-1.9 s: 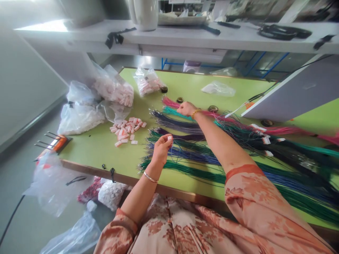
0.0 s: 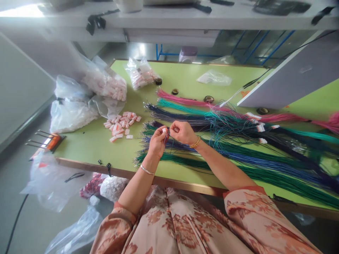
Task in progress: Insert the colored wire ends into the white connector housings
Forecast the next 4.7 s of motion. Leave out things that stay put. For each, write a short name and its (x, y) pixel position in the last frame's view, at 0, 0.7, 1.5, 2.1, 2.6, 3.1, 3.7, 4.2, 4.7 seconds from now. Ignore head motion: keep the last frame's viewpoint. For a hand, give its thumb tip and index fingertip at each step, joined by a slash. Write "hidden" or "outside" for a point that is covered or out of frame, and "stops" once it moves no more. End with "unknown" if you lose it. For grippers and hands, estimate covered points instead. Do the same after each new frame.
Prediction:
white connector housing: (165, 131) (165, 131) (167, 124) (165, 122) (164, 122) (163, 122) (165, 122) stops
teal wire: hidden hidden hidden hidden (178, 92) (174, 108) (196, 118) stops
left hand: (168, 131)/(165, 128) (168, 131)/(164, 128) (171, 122)/(166, 120) (169, 122)/(165, 121) (167, 122)/(163, 120) (166, 122)/(162, 120) (168, 123)/(164, 120) stops
right hand: (170, 132)/(172, 133) (169, 132)/(170, 134) (179, 104)/(178, 103) (178, 103)/(178, 103) (177, 93)/(177, 95) (163, 110)/(164, 111) (171, 122)/(172, 124) (170, 125)/(172, 126) (170, 125)/(171, 128)

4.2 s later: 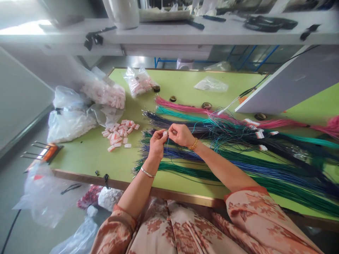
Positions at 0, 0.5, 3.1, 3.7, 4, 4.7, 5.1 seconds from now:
pink wire: hidden hidden (194, 101) (189, 106) (199, 116) stops
right hand: (169, 133)/(170, 135) (169, 134)/(169, 136) (167, 98)/(170, 97) (156, 111)/(158, 112) (168, 127)/(169, 129) (173, 134)/(174, 135) (171, 135)/(172, 137)

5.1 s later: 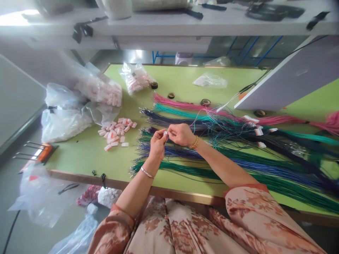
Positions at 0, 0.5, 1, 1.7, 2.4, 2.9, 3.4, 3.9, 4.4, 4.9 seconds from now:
white connector housing: (165, 133) (165, 134) (198, 127) (226, 130) (251, 132) stops
white connector housing: hidden hidden hidden hidden hidden (107, 147) (111, 156) (133, 167) (141, 167) (141, 174)
pink wire: (198, 115) (199, 114) (209, 114) hidden hidden hidden hidden hidden hidden hidden
green wire: hidden hidden hidden hidden hidden (162, 160) (137, 158) (141, 167) (147, 170) (146, 175)
left hand: (170, 133)/(165, 132) (168, 133)/(163, 132) (161, 129)/(162, 126) (160, 129)/(163, 128) (111, 146)/(117, 144) (110, 151)/(111, 142) (113, 158)/(112, 154) (134, 172)/(134, 159) (140, 169)/(142, 162) (143, 175)/(143, 169)
right hand: (169, 134)/(170, 135) (169, 134)/(168, 135) (198, 137)/(199, 127) unknown

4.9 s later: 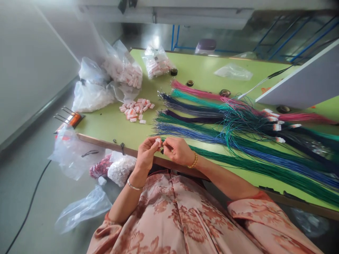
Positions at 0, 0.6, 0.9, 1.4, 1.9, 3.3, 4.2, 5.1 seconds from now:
white connector housing: (158, 142) (157, 147) (157, 147) (158, 142) (162, 140) (166, 138) (162, 138) (163, 138)
blue wire: hidden hidden (169, 131) (163, 136) (167, 142) hidden hidden hidden
dark green wire: hidden hidden hidden hidden hidden hidden (176, 115) (167, 111)
left hand: (161, 142)/(160, 140) (158, 146)/(157, 143) (159, 146)/(158, 144) (159, 141)/(158, 139) (162, 140)/(161, 137) (168, 138)/(166, 136) (163, 137)/(162, 136) (163, 137)/(163, 136)
right hand: (165, 147)/(165, 151) (171, 134)/(171, 135) (169, 134)/(169, 135) (163, 137)/(164, 139) (170, 145)/(170, 146) (180, 123)/(180, 124) (176, 116)/(176, 116) (167, 112)/(168, 113)

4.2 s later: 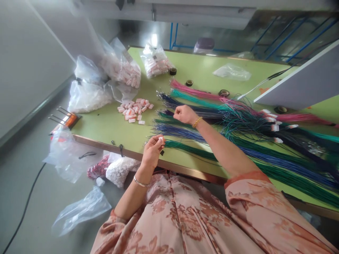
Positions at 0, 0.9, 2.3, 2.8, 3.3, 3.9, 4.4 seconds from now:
white connector housing: (162, 140) (162, 140) (166, 137) (169, 135) (167, 131) stops
dark green wire: (175, 116) (166, 111) (171, 137) (172, 138) hidden hidden hidden
dark purple wire: hidden hidden hidden hidden hidden (169, 112) (175, 128)
left hand: (163, 138)/(162, 137) (163, 139)/(163, 137) (168, 136)/(166, 134) (171, 134)/(169, 133) (169, 129)/(167, 129) (168, 130)/(166, 129) (170, 128)/(167, 126)
right hand: (175, 116)/(176, 117) (166, 113)/(167, 114) (172, 141)/(174, 142) (174, 140)/(174, 142) (178, 117)/(178, 118) (170, 114)/(170, 115) (176, 131)/(176, 133)

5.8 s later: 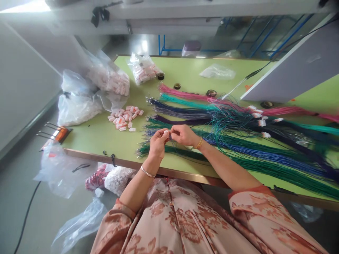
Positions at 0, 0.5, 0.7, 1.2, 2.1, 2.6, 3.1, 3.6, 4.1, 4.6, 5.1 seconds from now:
white connector housing: (166, 133) (161, 130) (161, 129) (161, 129) (162, 129) (162, 129) (162, 130) (165, 122) (164, 122) stops
gray wire: hidden hidden hidden (156, 112) (193, 122) (194, 122) (195, 123) hidden hidden hidden hidden
left hand: (169, 131)/(166, 131) (164, 128)/(162, 128) (164, 128)/(163, 128) (163, 129)/(162, 127) (163, 128)/(161, 126) (164, 129)/(162, 127) (165, 129)/(162, 129) (167, 121)/(165, 120) stops
right hand: (171, 134)/(172, 136) (170, 113)/(170, 114) (172, 109)/(171, 111) (157, 114)/(157, 115) (167, 131)/(168, 131) (165, 132)/(168, 133) (165, 132)/(167, 134) (172, 107)/(171, 108) (169, 107)/(169, 108) (170, 102)/(169, 103) (149, 98)/(149, 100)

